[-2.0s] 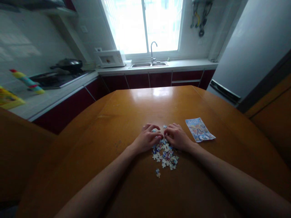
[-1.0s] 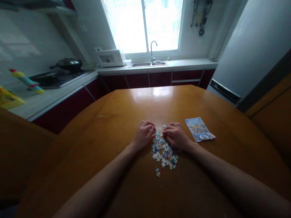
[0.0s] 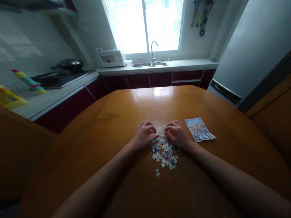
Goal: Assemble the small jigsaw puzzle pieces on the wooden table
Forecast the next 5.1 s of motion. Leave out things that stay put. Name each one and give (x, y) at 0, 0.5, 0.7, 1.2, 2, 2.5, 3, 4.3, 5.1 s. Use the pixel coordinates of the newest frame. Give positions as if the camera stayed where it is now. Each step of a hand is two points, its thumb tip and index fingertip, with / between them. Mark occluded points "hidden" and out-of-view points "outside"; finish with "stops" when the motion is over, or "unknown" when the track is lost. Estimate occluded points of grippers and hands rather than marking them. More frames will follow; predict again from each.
left hand: (159, 136)/(156, 134) (152, 135)/(149, 133) (156, 139)/(158, 138) (159, 142)/(161, 140) (165, 149)/(168, 146) (162, 140)/(163, 141) (150, 129)/(150, 131) (150, 127)/(150, 130) (157, 146)/(158, 146)
right hand: (166, 131)/(164, 133) (167, 129)/(165, 131) (168, 129)/(166, 131) (169, 128)/(167, 130) (169, 128)/(167, 130) (169, 128)/(167, 130) (169, 128)/(167, 130) (182, 133)/(182, 134) (169, 140)/(165, 146)

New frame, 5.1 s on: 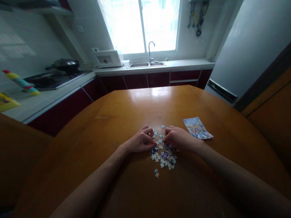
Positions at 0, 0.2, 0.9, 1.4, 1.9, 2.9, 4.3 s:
left hand: (156, 146)/(157, 147) (156, 147)/(154, 146) (150, 152)/(156, 131) (151, 142)/(156, 129) (151, 137)/(154, 131) (151, 163)/(151, 163) (155, 162)/(161, 156)
right hand: (168, 140)/(164, 146) (170, 139)/(166, 145) (169, 128)/(166, 131) (170, 128)/(166, 129) (170, 127)/(167, 129) (173, 152)/(168, 154) (168, 159)/(165, 161)

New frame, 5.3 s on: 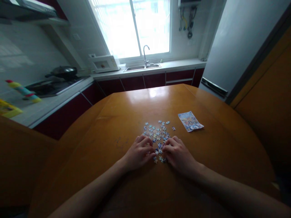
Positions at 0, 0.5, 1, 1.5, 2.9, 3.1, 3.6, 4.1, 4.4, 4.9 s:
left hand: (155, 153)/(156, 152) (157, 161)/(163, 152) (156, 155)/(161, 146) (156, 155)/(161, 145) (158, 150)/(161, 143) (157, 149)/(157, 147) (156, 150)/(156, 152) (150, 145)/(152, 146) (146, 147)/(148, 149) (148, 147)/(149, 147)
right hand: (165, 152)/(162, 154) (167, 147)/(164, 146) (167, 148)/(164, 149) (165, 151)/(163, 148) (164, 146)/(162, 148) (162, 149)/(160, 152) (160, 151)/(159, 153) (164, 145)/(163, 146) (164, 146)/(163, 150) (163, 144)/(162, 144)

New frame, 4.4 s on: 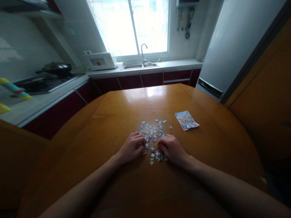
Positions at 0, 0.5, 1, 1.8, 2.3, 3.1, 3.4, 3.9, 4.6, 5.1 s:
left hand: (142, 146)/(144, 148) (144, 146)/(145, 146) (146, 142)/(146, 145) (153, 164)/(159, 161) (154, 171)/(163, 162) (150, 153)/(155, 152) (150, 153)/(154, 152) (150, 153)/(154, 152) (149, 151)/(153, 151) (149, 150)/(153, 151)
right hand: (160, 145)/(159, 148) (159, 143)/(158, 143) (161, 148)/(157, 150) (167, 158)/(167, 157) (171, 155)/(174, 161) (169, 153)/(170, 152) (169, 156)/(171, 153) (174, 153)/(174, 154) (176, 149)/(175, 151) (170, 151)/(169, 157)

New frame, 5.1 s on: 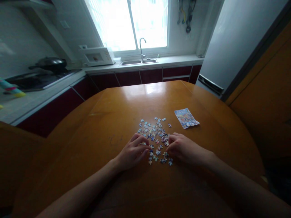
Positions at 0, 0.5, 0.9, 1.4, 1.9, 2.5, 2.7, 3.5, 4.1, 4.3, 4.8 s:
right hand: (169, 150)/(168, 156) (170, 143)/(172, 144) (175, 144)/(175, 148) (171, 142)/(173, 146) (174, 136)/(174, 140) (174, 137)/(169, 139) (169, 138)/(163, 135) (171, 132)/(167, 127) (164, 132)/(164, 127) (165, 132)/(162, 127) (169, 139)/(163, 142)

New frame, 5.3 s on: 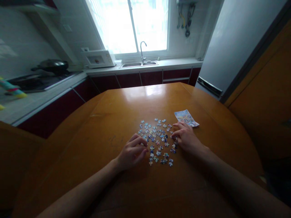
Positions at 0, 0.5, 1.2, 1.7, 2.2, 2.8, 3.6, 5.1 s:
left hand: (146, 150)/(147, 153) (138, 134)/(142, 133) (138, 127)/(139, 120) (149, 134)/(153, 126) (140, 142)/(143, 129) (142, 125)/(144, 120) (160, 127)/(164, 121) (147, 137)/(152, 129)
right hand: (175, 137)/(170, 139) (179, 130)/(173, 128) (168, 127)/(164, 128) (159, 133)/(157, 124) (163, 131)/(160, 123) (163, 130)/(160, 123) (182, 113)/(175, 110) (177, 118)/(174, 118)

